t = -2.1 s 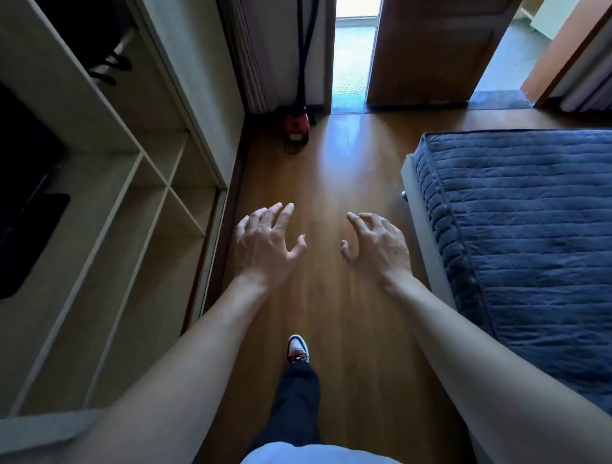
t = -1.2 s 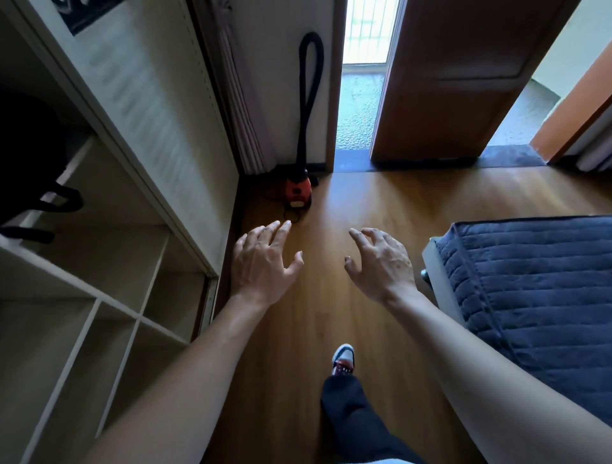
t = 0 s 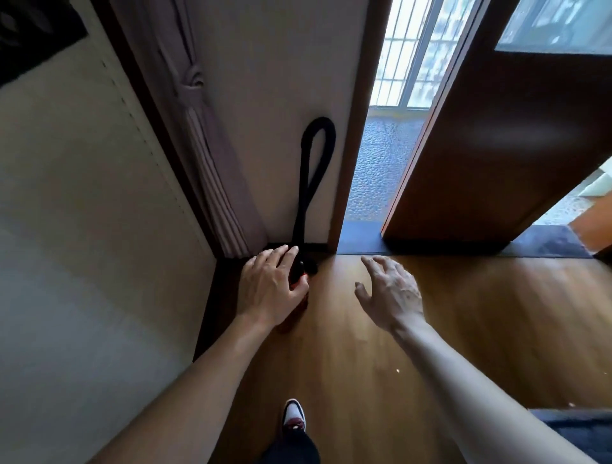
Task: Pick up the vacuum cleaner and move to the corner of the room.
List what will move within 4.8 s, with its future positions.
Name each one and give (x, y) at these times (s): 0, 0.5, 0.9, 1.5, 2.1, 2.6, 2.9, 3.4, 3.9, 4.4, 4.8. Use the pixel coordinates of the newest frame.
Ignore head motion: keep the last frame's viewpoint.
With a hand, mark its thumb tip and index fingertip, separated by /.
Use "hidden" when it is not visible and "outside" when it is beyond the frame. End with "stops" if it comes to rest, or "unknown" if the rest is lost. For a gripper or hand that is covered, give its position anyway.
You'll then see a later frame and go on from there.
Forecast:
black vacuum wand with hose and floor nozzle: (302, 196) (302, 196) (302, 196) (302, 196) (302, 196) (302, 196) (302, 196) (298, 213) (302, 216) (300, 217) (304, 213)
left hand: (303, 276)/(292, 251) (297, 199)/(288, 187) (319, 168)/(305, 161) (314, 165)/(293, 164) (308, 199)/(290, 196) (306, 241)/(294, 238) (297, 254)/(289, 253) (297, 259)/(289, 259) (296, 257)/(293, 264) (296, 260)/(296, 267) (297, 259)/(298, 266)
right hand: (357, 284)/(364, 256) (342, 212)/(348, 194) (353, 169)/(353, 155) (334, 166)/(324, 158) (338, 181)/(330, 175) (321, 218)/(316, 211) (306, 227)/(305, 215) (296, 230)/(297, 223) (295, 231)/(300, 232) (296, 229)/(298, 228) (301, 226)/(303, 228)

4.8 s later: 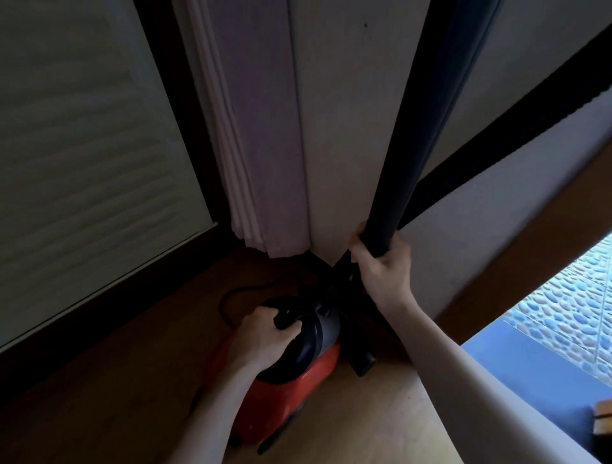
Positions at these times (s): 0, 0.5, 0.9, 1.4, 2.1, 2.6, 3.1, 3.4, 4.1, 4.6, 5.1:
red and black vacuum cleaner body: (280, 365) (253, 312) hidden hidden hidden hidden hidden hidden hidden hidden hidden
black vacuum wand with hose and floor nozzle: (388, 206) outside hidden hidden hidden hidden hidden hidden hidden hidden hidden
left hand: (299, 322)/(287, 341) (281, 266)/(264, 295) unknown
right hand: (352, 237)/(360, 249) (363, 102)/(398, 101) unknown

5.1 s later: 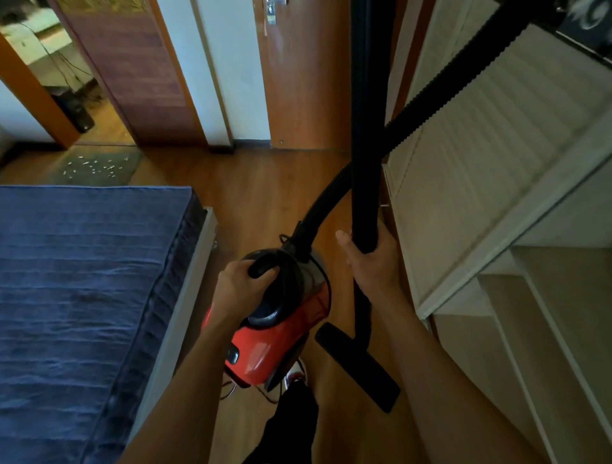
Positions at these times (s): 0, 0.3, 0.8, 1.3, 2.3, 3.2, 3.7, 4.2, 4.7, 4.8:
red and black vacuum cleaner body: (272, 316) (258, 218) (268, 153) (284, 99) (218, 67) (154, 47) (125, 51) (51, 49) outside outside
black vacuum wand with hose and floor nozzle: (364, 215) (326, 138) (319, 88) (317, 41) (228, 11) (146, 5) (104, 9) (29, 6) outside outside
left hand: (275, 269)/(270, 282) (272, 192)/(266, 197) (272, 130)/(270, 137) (283, 87)/(282, 86) (217, 54)/(217, 59) (143, 39)/(145, 40) (109, 42)/(112, 47) (36, 41)/(39, 43) outside outside
right hand: (337, 233)/(347, 238) (308, 152)/(313, 151) (304, 99)/(309, 102) (307, 56)/(314, 56) (224, 22)/(228, 24) (147, 10)/(152, 18) (108, 16)/(110, 17) (32, 15)/(37, 14) outside outside

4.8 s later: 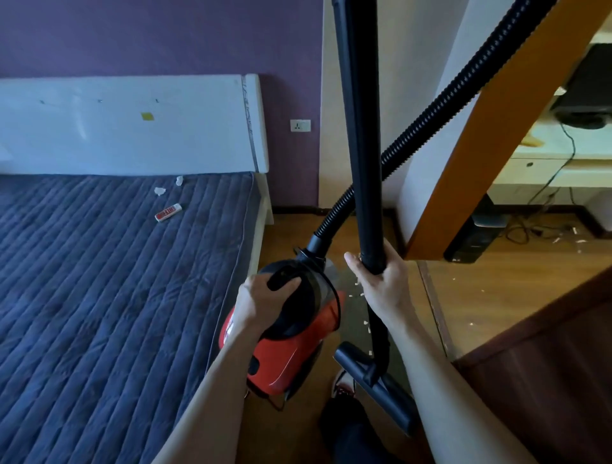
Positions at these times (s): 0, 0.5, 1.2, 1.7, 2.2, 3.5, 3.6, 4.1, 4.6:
red and black vacuum cleaner body: (283, 326) (309, 199) (281, 146) (274, 117) (293, 115) (319, 201) (321, 202) (327, 206) (330, 209)
black vacuum wand with hose and floor nozzle: (370, 234) (362, 141) (323, 103) (320, 87) (341, 93) (352, 178) (354, 178) (366, 181) (369, 184)
left hand: (295, 280)/(283, 299) (310, 186)/(303, 193) (288, 147)/(284, 153) (285, 123)/(283, 128) (300, 121)/(297, 125) (324, 202)/(324, 202) (326, 203)/(325, 203) (334, 205)/(333, 205) (338, 207)/(336, 208)
right hand: (348, 255)/(359, 260) (347, 156)/(354, 162) (313, 117)/(318, 119) (308, 100)/(313, 102) (330, 105)/(335, 107) (346, 181)/(350, 177) (347, 180)/(352, 177) (358, 183)/(366, 180) (362, 185)/(365, 185)

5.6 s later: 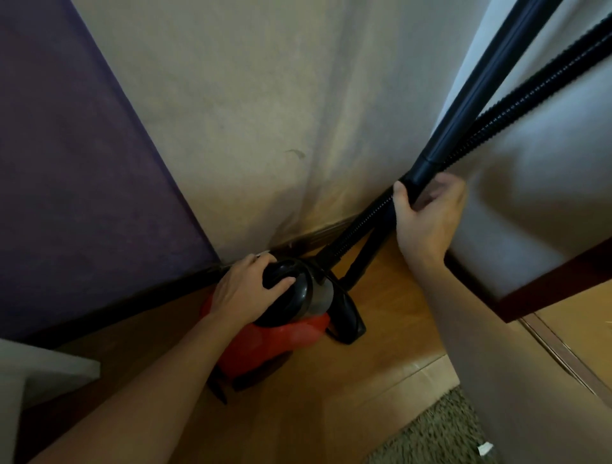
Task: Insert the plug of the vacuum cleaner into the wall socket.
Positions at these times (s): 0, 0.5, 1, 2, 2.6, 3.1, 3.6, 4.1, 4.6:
red and black vacuum cleaner body: (274, 317) (234, 318) (234, 318) (234, 318) (234, 318) (273, 318) (270, 313) (260, 312) (261, 317)
black vacuum wand with hose and floor nozzle: (430, 163) (413, 177) stops
black power plug with cord: hidden (314, 263) (319, 250) (293, 313) (291, 311) (391, 335) (267, 414) (311, 369) (309, 364)
left hand: (293, 277)/(276, 265) (263, 302)/(245, 270) (261, 303)/(252, 276) (275, 287)/(290, 289) (294, 326)/(293, 332) (283, 277)/(274, 267) (288, 266)/(282, 256) (281, 270)/(276, 257) (278, 277)/(274, 267)
right hand: (397, 189)/(434, 182) (310, 268)/(317, 258) (318, 248)/(319, 253) (297, 341)/(301, 348) (285, 312)/(286, 325) (380, 336)/(380, 351) (247, 429)/(249, 435) (305, 374)/(304, 367) (312, 364)/(300, 350)

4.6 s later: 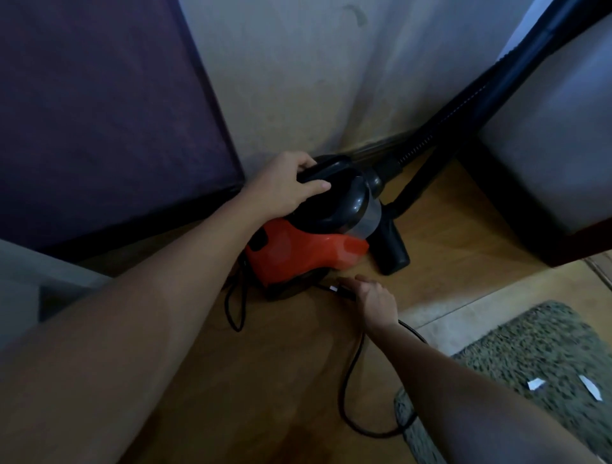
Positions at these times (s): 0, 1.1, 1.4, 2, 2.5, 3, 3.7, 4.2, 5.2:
red and black vacuum cleaner body: (311, 226) (313, 238) (321, 231) (295, 212) (295, 212) (295, 212) hidden hidden hidden
black power plug with cord: (346, 292) (339, 302) (298, 340) (282, 279) (137, 45) hidden hidden hidden hidden
left hand: (327, 185)/(320, 174) (328, 181)/(322, 172) (332, 173)/(328, 164) (304, 165)/(306, 157) (86, 46)/(114, 68) unknown
right hand: (351, 292)/(336, 278) (331, 308)/(337, 301) (296, 339)/(293, 331) (253, 292)/(261, 280) (86, 73)/(106, 77) unknown

